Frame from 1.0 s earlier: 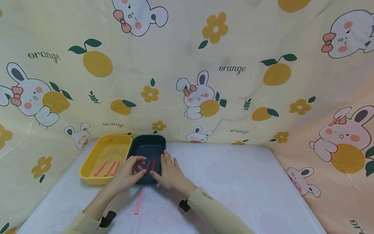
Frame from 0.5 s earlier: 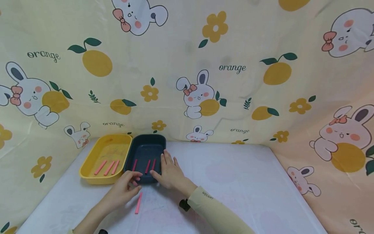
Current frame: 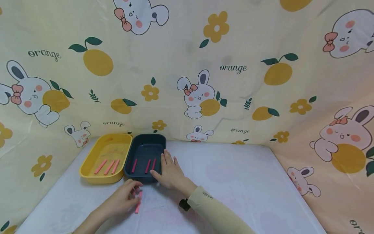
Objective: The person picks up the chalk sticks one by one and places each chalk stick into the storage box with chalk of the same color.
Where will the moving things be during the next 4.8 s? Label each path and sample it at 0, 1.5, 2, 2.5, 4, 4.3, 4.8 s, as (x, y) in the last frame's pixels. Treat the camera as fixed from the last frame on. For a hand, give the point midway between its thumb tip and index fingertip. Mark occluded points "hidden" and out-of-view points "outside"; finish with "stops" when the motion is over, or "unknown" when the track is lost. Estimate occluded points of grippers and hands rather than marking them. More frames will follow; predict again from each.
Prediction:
pink chalk stick: (138, 203) (140, 202) (141, 202) (141, 200) (128, 169) (122, 165) (112, 161)
left hand: (146, 193) (148, 198) (149, 198) (149, 196) (133, 165) (126, 160) (117, 157)

